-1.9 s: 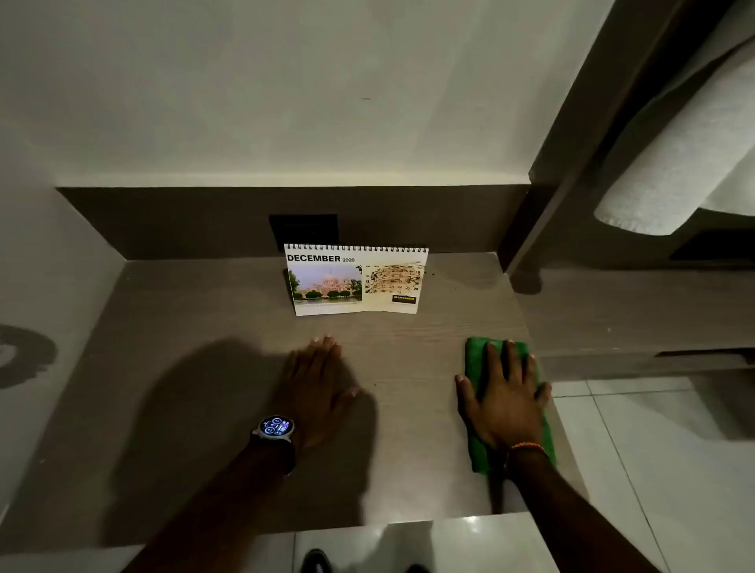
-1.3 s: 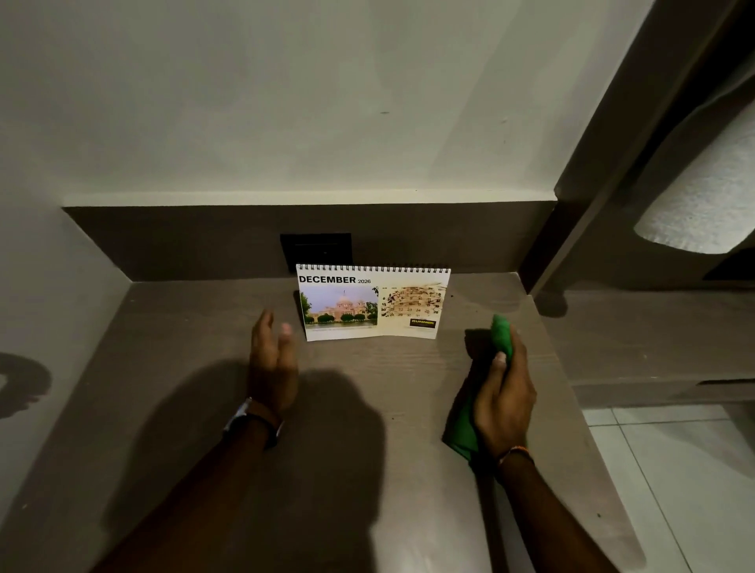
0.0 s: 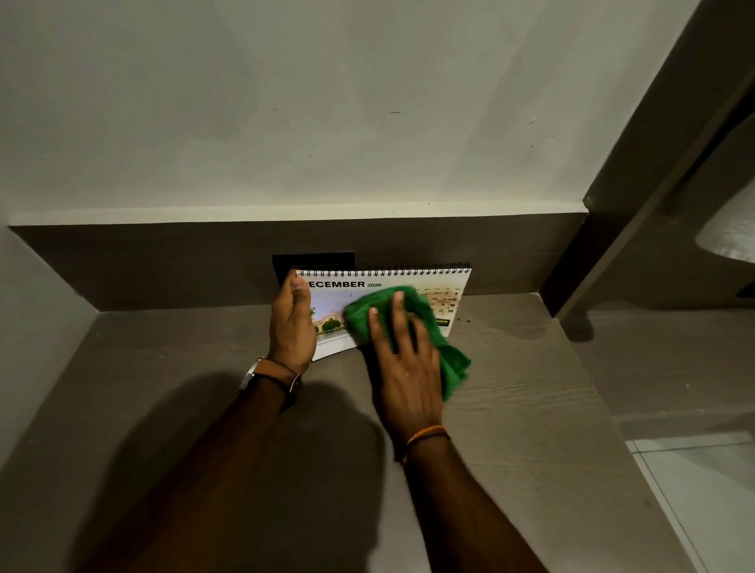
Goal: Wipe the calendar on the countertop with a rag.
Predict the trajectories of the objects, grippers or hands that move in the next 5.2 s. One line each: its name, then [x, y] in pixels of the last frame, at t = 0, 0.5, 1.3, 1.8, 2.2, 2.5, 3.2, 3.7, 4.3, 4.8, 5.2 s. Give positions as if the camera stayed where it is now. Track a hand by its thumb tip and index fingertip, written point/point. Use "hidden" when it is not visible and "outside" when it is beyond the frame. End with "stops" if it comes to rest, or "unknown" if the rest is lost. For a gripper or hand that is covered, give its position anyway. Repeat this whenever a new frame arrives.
spiral-bound desk calendar: [380, 307] [379, 303] [379, 297] [378, 292] [386, 304] [383, 297] [382, 295] [383, 298] [375, 289] stops
green rag: [410, 333] [405, 321] [384, 318] [404, 313] [360, 307] [421, 313] [450, 316] [356, 308] [423, 283] [410, 296] [426, 320]
left hand: [298, 282]/[293, 269] [300, 270]/[309, 247] [300, 273]/[311, 252] [298, 269]/[291, 258] [305, 262]/[307, 259] [302, 268]/[300, 258] [304, 266]/[301, 256] [301, 266]/[303, 260] [302, 268]/[301, 267] [304, 267]/[302, 265] [304, 272]/[303, 274]
right hand: [385, 364]/[378, 308] [371, 332]/[392, 301] [365, 331]/[364, 309] [390, 308]/[407, 287] [337, 321]/[340, 296] [425, 300]/[442, 281] [457, 304]/[470, 290] [323, 330]/[313, 299] [415, 279]/[422, 255] [401, 313]/[387, 276] [422, 323]/[409, 295]

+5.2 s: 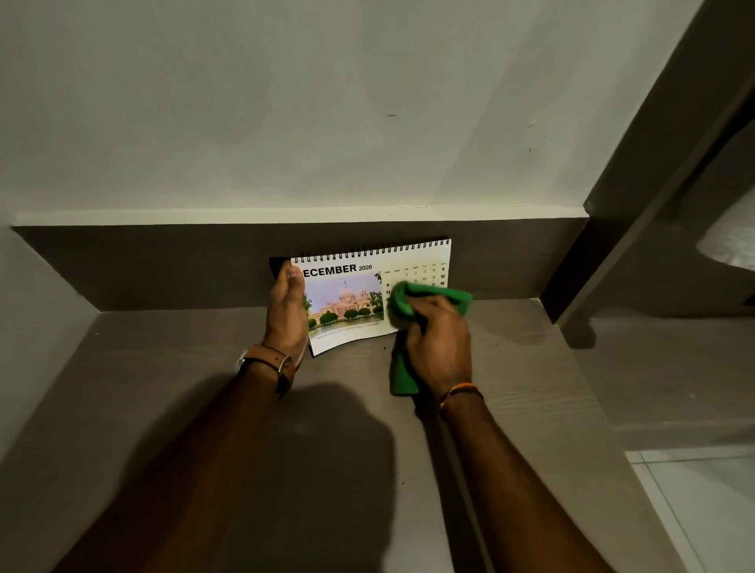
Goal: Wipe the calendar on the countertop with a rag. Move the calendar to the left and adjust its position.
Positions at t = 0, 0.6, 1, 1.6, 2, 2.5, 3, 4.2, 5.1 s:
spiral-bound desk calendar: [373, 293] [378, 299] [379, 307] [378, 326] [322, 329] [186, 356] [179, 349] [151, 347] [131, 354]
green rag: [421, 325] [553, 449] [544, 438] stops
left hand: [300, 274]/[300, 277] [299, 272]/[300, 267] [299, 286]/[296, 276] [290, 308]/[293, 290] [236, 325]/[233, 304] [99, 371]/[88, 353] [69, 380]/[84, 355] [35, 394]/[40, 361] outside/[20, 364]
right hand: [418, 328]/[406, 299] [490, 429]/[530, 404] [442, 320]/[476, 292] [473, 286]/[456, 317] [401, 271]/[401, 306] [259, 274]/[262, 302] [254, 299]/[263, 299] [239, 306]/[244, 291] [223, 313]/[229, 296]

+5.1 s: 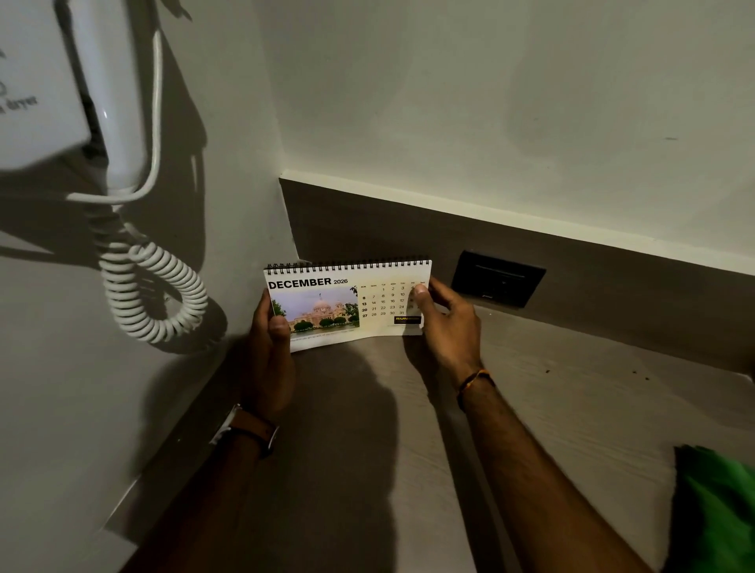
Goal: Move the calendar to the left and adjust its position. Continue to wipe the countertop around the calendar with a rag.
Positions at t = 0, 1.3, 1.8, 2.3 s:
green rag: [714, 514] outside outside outside
left hand: [281, 311]/[274, 285] [557, 480]/[523, 403] stops
right hand: [421, 290]/[423, 276] [687, 566]/[748, 518] outside outside

